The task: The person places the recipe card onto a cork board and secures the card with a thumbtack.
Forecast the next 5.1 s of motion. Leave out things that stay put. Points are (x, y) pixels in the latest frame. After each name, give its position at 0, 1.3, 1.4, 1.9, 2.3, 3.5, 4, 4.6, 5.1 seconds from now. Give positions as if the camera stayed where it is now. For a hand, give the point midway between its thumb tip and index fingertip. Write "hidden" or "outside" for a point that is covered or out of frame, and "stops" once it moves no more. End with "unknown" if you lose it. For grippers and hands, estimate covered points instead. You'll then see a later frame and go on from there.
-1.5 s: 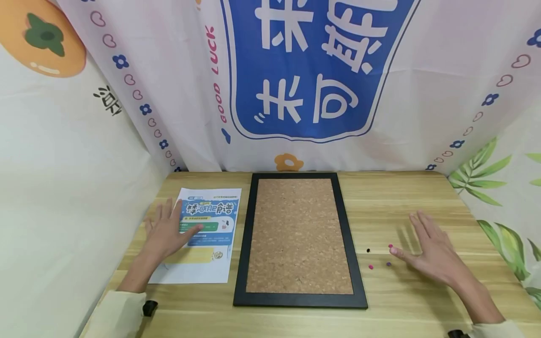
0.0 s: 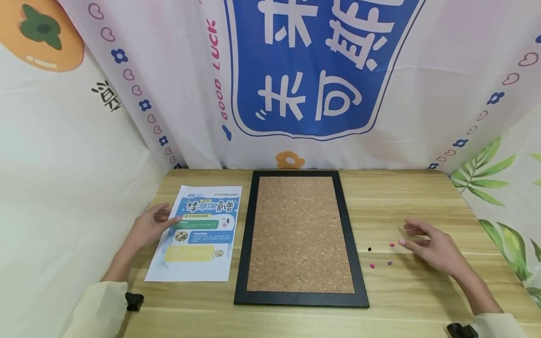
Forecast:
printed recipe sheet: (198, 232) (201, 233) (201, 233) (201, 233) (189, 226) (237, 218) (256, 220) (278, 228) (293, 230)
pink thumbtack: (392, 244) (392, 244) (392, 244) (391, 243) (391, 243) (382, 246) (374, 246) (364, 243) (356, 241)
left hand: (167, 209) (165, 215) (165, 215) (164, 214) (148, 213) (197, 201) (216, 203) (239, 208) (251, 210)
right hand: (393, 231) (383, 242) (382, 242) (381, 242) (381, 242) (372, 245) (364, 246) (354, 244) (347, 242)

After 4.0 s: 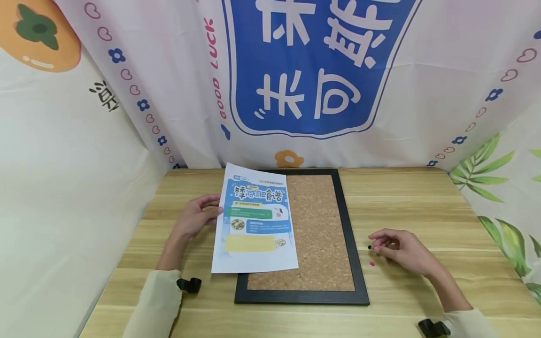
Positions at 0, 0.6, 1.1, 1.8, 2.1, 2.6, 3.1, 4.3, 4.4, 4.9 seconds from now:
printed recipe sheet: (256, 219) (277, 227) (292, 228) (299, 232) (303, 233) stops
pink thumbtack: (374, 243) (363, 241) (356, 239) (346, 235) (340, 231) (328, 224) (312, 213) (292, 201) (292, 201) (286, 197)
left hand: (216, 203) (238, 207) (251, 209) (257, 212) stops
right hand: (364, 244) (354, 242) (347, 240) (338, 235) (333, 232) (321, 225) (304, 214) (285, 201) (284, 201) (278, 196)

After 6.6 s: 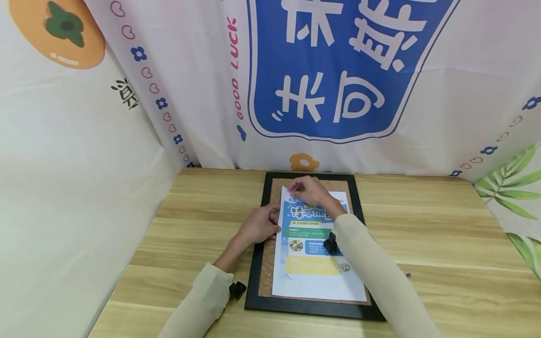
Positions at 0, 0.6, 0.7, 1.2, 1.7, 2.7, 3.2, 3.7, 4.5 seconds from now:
right hand: (283, 192) (282, 191) (282, 190) (282, 190) (282, 190) (281, 190) (281, 190) (281, 189) (302, 198)

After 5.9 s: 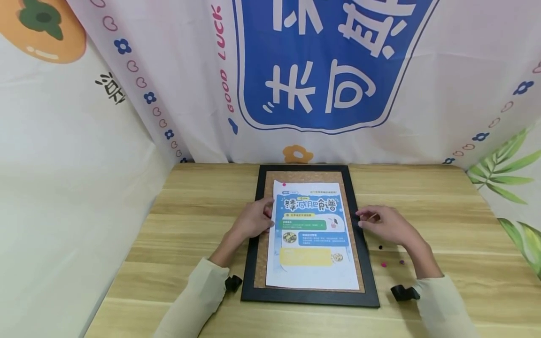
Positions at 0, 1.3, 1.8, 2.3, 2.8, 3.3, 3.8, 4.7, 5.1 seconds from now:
black thumbtack: (380, 247) (380, 247) (380, 247) (377, 244) (375, 243) (373, 242) (370, 232) (359, 213) (352, 207)
right hand: (349, 219) (369, 244) (371, 246) (368, 244) (365, 244) (364, 243) (362, 234) (351, 213) (345, 207)

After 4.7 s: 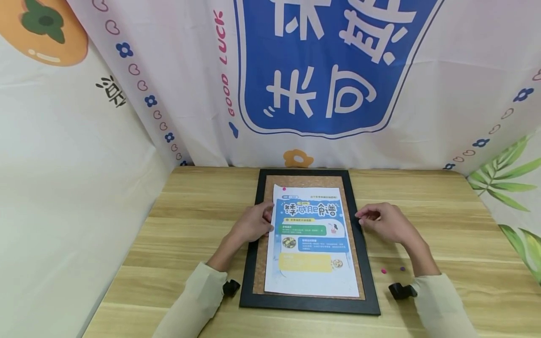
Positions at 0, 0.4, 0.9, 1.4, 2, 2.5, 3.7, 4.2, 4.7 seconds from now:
black thumbtack: (359, 219) (353, 213) (343, 205) (337, 202) (334, 197) (332, 193) stops
right hand: (351, 219) (346, 213) (335, 206) (329, 202) (326, 196) (324, 192) (321, 188) stops

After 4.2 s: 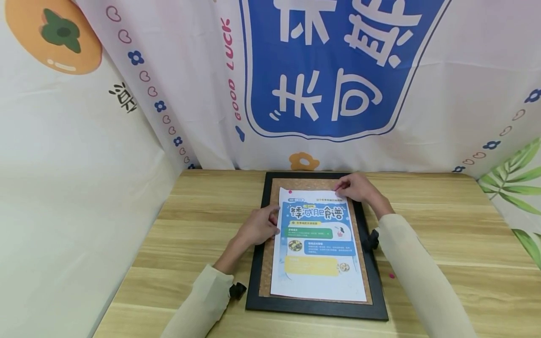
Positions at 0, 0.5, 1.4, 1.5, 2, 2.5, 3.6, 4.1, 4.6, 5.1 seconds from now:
right hand: (328, 191) (328, 190) (328, 189) (328, 189) (331, 192) (346, 206) (363, 232) (370, 247) (373, 259) (378, 269)

